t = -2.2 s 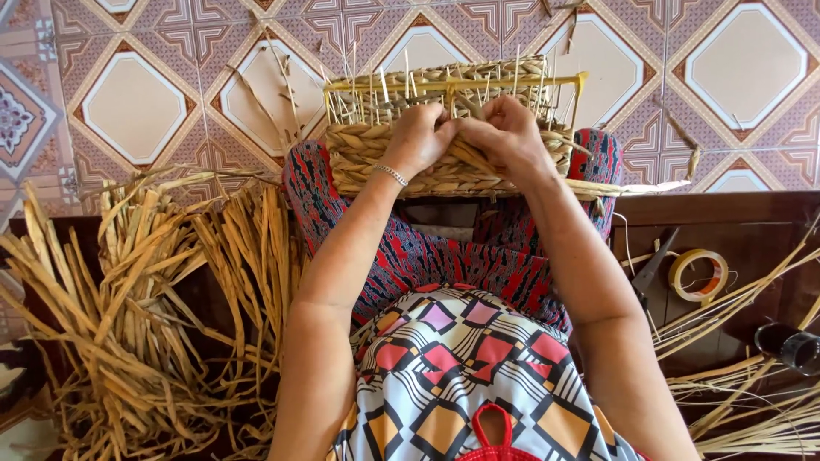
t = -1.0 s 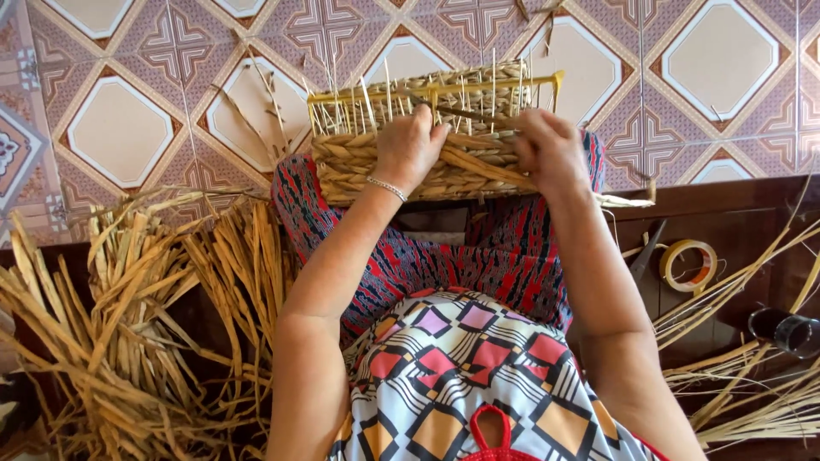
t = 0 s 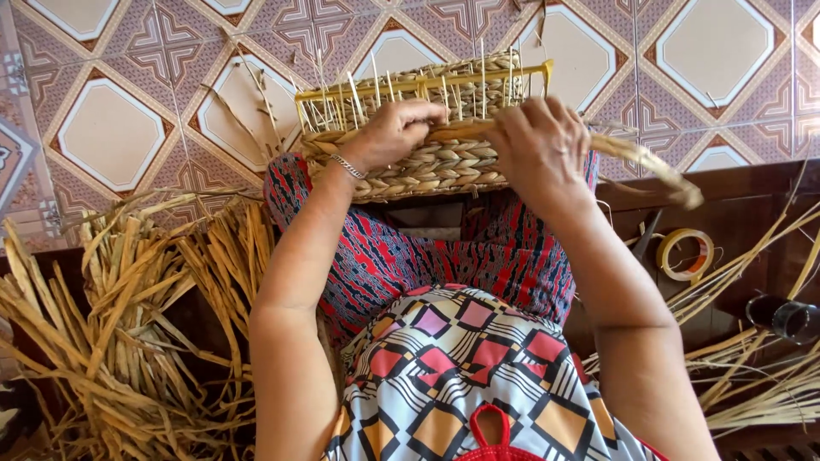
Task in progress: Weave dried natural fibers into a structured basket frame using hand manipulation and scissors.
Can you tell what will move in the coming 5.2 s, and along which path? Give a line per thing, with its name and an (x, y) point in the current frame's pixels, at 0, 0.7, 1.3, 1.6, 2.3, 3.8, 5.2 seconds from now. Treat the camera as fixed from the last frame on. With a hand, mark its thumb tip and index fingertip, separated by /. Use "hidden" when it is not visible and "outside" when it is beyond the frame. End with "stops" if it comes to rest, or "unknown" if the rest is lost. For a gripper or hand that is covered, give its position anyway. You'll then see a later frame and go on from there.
golden dried fiber strand: (564, 137) (583, 119) (600, 125) (601, 173) (607, 153) (485, 161) (500, 114)
thin brownish dried fiber strand: hidden hidden hidden (505, 183) hidden (574, 113) (547, 170)
left hand: (431, 132)/(448, 121) (453, 122)/(450, 119) (439, 126)/(433, 127) (448, 106)/(443, 89) (456, 122)/(455, 126) (448, 127)/(445, 129) (484, 128)/(475, 127)
right hand: (488, 129)/(501, 131) (491, 84)/(503, 95) (465, 117)/(495, 106) (488, 128)/(501, 130) (495, 127)/(497, 127) (464, 118)/(492, 115) (515, 104)/(526, 113)

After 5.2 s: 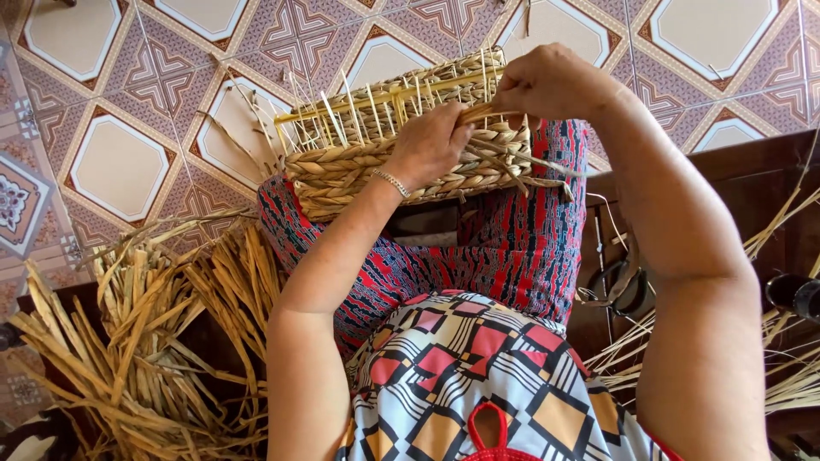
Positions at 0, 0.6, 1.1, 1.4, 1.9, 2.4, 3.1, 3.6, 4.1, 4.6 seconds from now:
woven basket with yellow wire frame: (407, 141) (406, 137) (399, 134) (397, 138) (398, 139) (397, 141) (412, 145) (430, 120) (445, 130) (372, 169)
golden dried fiber strand: (484, 111) (479, 124) (587, 111) (604, 112) (535, 144) (521, 155) (540, 163) (553, 145) (563, 158) hidden
long dried fiber strand: hidden hidden hidden hidden hidden hidden hidden hidden (282, 296) (301, 254)
left hand: (471, 127)/(462, 126) (463, 113)/(454, 105) (457, 101)/(454, 84) (469, 119)/(484, 107) (479, 112)/(480, 113) (484, 122)/(473, 107) (487, 115)/(484, 85) (458, 110)/(453, 76) (259, 267)/(254, 267) (308, 211)/(305, 196)
right hand: (496, 100)/(509, 108) (480, 117)/(506, 116) (486, 158)/(510, 133) (502, 115)/(510, 118) (496, 110)/(509, 113) (490, 113)/(522, 118) (510, 118)/(534, 124) (544, 116)/(555, 119) (555, 126)/(567, 128) (434, 165)/(432, 145)

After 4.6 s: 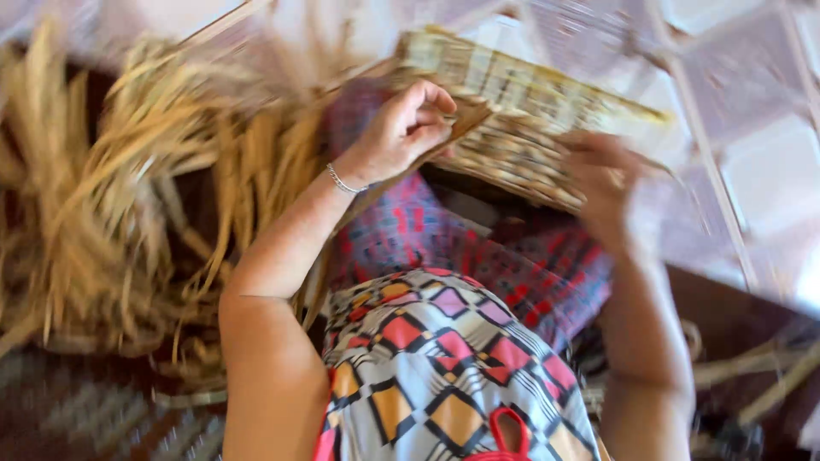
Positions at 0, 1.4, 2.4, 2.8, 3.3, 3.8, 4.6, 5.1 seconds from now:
woven basket with yellow wire frame: (519, 128) (540, 106) (560, 107) (553, 108) (549, 107) (546, 109) (534, 113) (537, 112)
long dried fiber strand: (410, 164) (746, 219) (819, 205) (753, 149) (771, 228) (780, 232) (788, 195) (651, 253)
olive-tan dried fiber strand: hidden hidden (762, 256) (691, 205) (674, 219) (675, 224) (712, 91) (712, 81)
left hand: (447, 128)/(452, 112) (610, 131)/(600, 134) (613, 161)/(632, 151) (655, 145)/(654, 130) (626, 146)/(627, 145) (649, 126)/(681, 72) (639, 136)/(631, 138) (652, 125)/(647, 119)
right hand: (583, 161)/(593, 141) (621, 133)/(655, 138) (700, 130)/(716, 131) (705, 136)/(710, 126) (659, 143)/(672, 159) (677, 173)/(702, 160) (727, 142)/(722, 144) (676, 138)/(677, 131)

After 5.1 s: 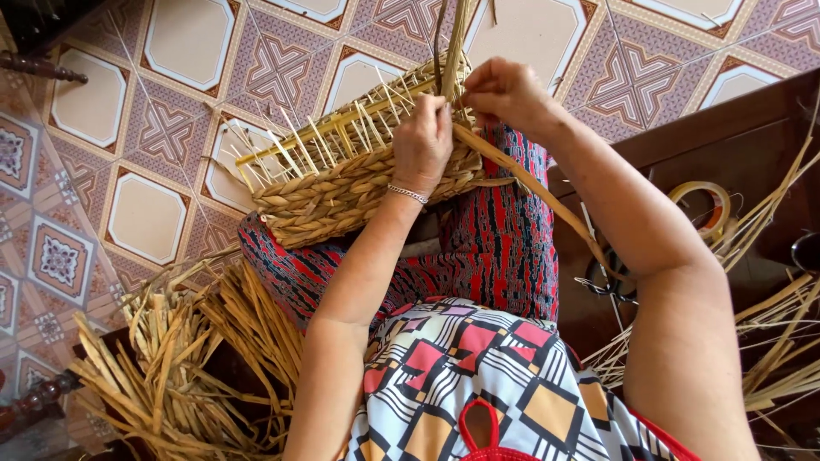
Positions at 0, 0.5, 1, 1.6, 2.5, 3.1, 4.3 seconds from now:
woven basket with yellow wire frame: (361, 164) (360, 162) (358, 168) (361, 167) (376, 151) (379, 170) (376, 182)
long dried fiber strand: (538, 190) (534, 188) (527, 182) (520, 181) (500, 198) (334, 296) (400, 230)
olive-tan dried fiber strand: (455, 45) (439, 69) (381, 70) (371, 97) (440, 74) (479, 178) (388, 191)
left hand: (449, 103)/(442, 103) (451, 130)/(448, 143) (458, 118)/(451, 136) (468, 107)/(460, 126) (442, 100)/(432, 121) (310, 195)/(313, 202) (331, 205)/(317, 195)
right hand: (472, 99)/(470, 92) (458, 104)/(460, 90) (470, 100)/(470, 84) (484, 89)/(483, 83) (510, 79)/(503, 95) (569, 144)/(530, 163) (385, 194)/(386, 179)

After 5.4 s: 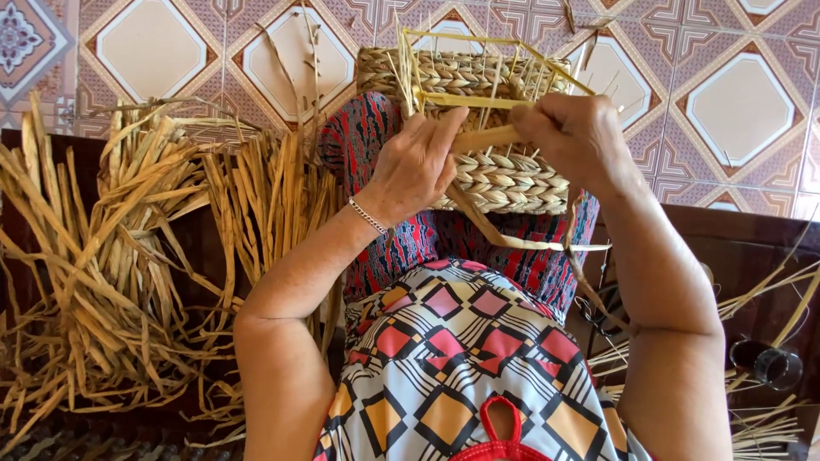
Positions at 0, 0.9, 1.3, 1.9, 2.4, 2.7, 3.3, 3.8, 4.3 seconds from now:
long dried fiber strand: (519, 132) (510, 163) (534, 173) (503, 248) (588, 154) (593, 173) (592, 195) (516, 201) (514, 168)
olive-tan dried fiber strand: (500, 238) (492, 225) (546, 244) (631, 171) (505, 224) (504, 228) (497, 216) (502, 156) (516, 215)
left hand: (452, 151)/(459, 116) (448, 120)/(455, 82) (467, 142)/(461, 140) (478, 188)/(455, 160) (457, 173)/(449, 172) (450, 153)/(445, 158) (479, 149)/(481, 140) (486, 193)/(494, 140) (482, 166)/(476, 162)
right hand: (521, 118)/(526, 132) (523, 168)/(532, 168) (460, 225)/(461, 182) (499, 143)/(513, 149) (474, 156)/(506, 146) (473, 162)/(503, 167) (489, 216)/(510, 190) (511, 154)/(519, 149) (507, 166)/(531, 166)

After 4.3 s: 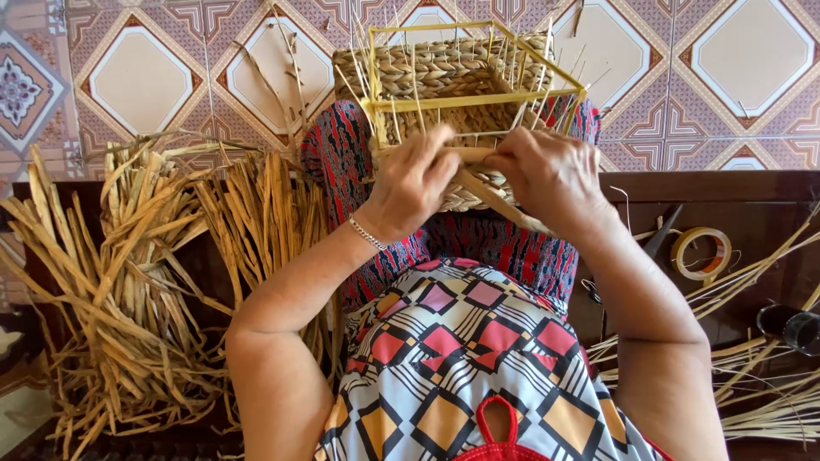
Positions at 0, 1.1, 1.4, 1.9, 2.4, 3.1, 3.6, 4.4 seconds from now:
woven basket with yellow wire frame: (468, 122) (474, 115) (476, 115) (471, 126) (474, 134) (474, 140) stops
long dried fiber strand: (493, 156) (549, 142) (604, 132) (518, 155) (504, 211) (505, 208) hidden hidden
olive-tan dried fiber strand: (500, 205) (558, 190) (592, 183) (511, 216) (473, 209) (479, 217) hidden hidden
left hand: (461, 158)/(453, 154) (459, 104)/(456, 104) (471, 112)/(466, 113) (466, 140)/(463, 142) (426, 73)/(437, 65) (464, 142)/(472, 136) unknown
right hand: (486, 155)/(511, 153) (631, 227)/(644, 220) (724, 194)/(722, 178) (574, 201)/(584, 186) (472, 183)/(470, 159) (474, 185)/(481, 157) (467, 191)/(475, 162) (490, 184)/(502, 178)

